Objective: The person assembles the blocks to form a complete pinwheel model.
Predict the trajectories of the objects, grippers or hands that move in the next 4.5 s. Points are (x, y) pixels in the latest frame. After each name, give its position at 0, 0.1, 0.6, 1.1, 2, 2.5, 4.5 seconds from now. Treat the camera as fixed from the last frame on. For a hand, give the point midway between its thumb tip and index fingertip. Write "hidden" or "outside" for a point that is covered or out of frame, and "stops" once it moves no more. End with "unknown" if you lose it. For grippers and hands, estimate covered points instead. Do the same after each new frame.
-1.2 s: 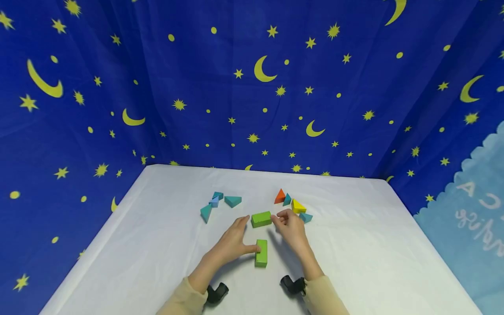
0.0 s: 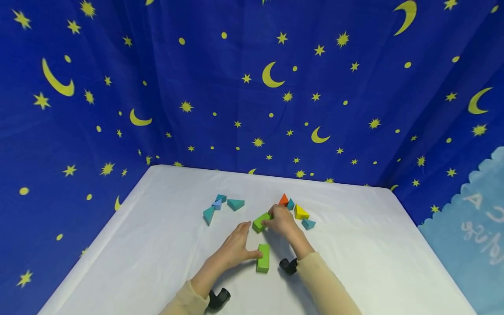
green rectangular block: (261, 222) (261, 222) (261, 224) (263, 228) (265, 234) stops
right hand: (264, 220) (263, 219) (261, 220) (262, 224) (264, 232) (264, 233) (309, 224)

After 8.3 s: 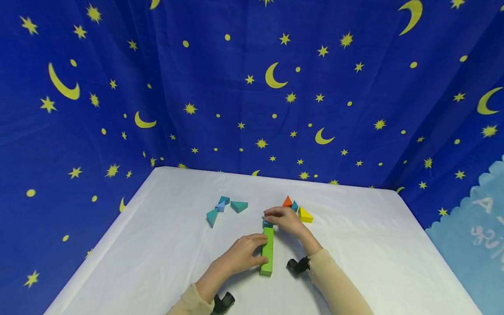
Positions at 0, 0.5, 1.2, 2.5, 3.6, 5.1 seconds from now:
yellow triangle block: (306, 215) (306, 215) (306, 215) (306, 215) (303, 214) (286, 213)
right hand: (264, 216) (263, 218) (262, 221) (306, 204) (301, 214) (284, 213)

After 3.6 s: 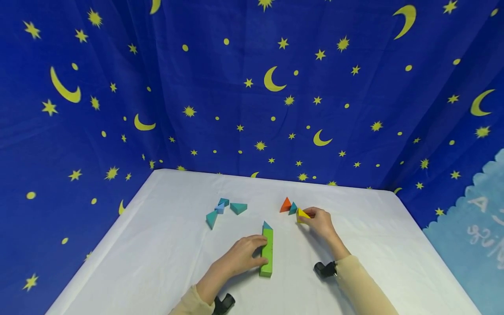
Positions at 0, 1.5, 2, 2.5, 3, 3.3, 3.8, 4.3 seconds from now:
yellow triangle block: (302, 215) (286, 213) (277, 218) (274, 221) stops
right hand: (300, 216) (284, 214) (274, 219) (271, 221) stops

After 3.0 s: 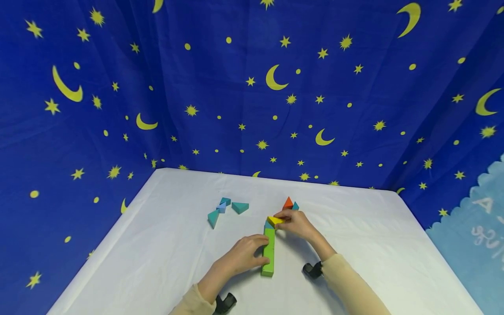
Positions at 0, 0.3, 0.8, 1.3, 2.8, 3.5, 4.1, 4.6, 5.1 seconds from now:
small teal triangle block: (296, 207) (296, 207) (296, 207) (296, 207) (296, 207) (295, 208) (296, 205) (288, 202) (278, 207)
right hand: (272, 223) (272, 223) (273, 219) (272, 220) (299, 201) (294, 204) (296, 201) (289, 198) (279, 203)

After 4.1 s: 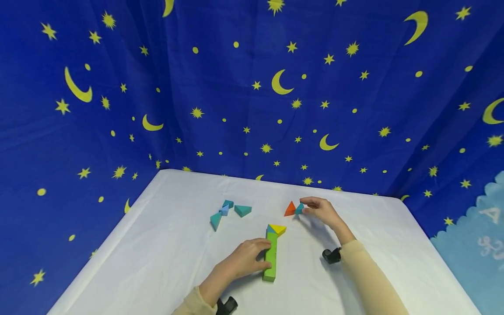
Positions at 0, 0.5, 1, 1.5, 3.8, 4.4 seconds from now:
small teal triangle block: (299, 209) (291, 206) (281, 211) (274, 215) (274, 222) (274, 222)
right hand: (299, 206) (292, 202) (282, 207) (276, 211) (273, 218) (281, 207)

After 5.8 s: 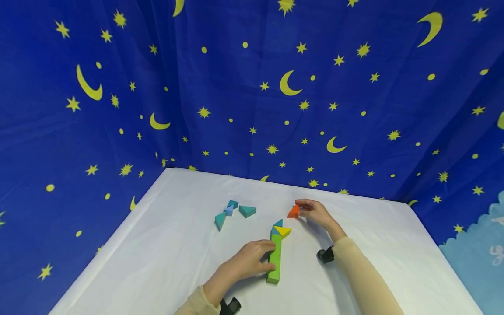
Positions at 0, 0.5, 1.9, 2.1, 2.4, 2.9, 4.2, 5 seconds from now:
orange triangle block: (294, 212) (294, 210) (278, 213) (277, 215) stops
right hand: (295, 208) (296, 205) (279, 207) (278, 208) (277, 210) (277, 211) (274, 214) (282, 203)

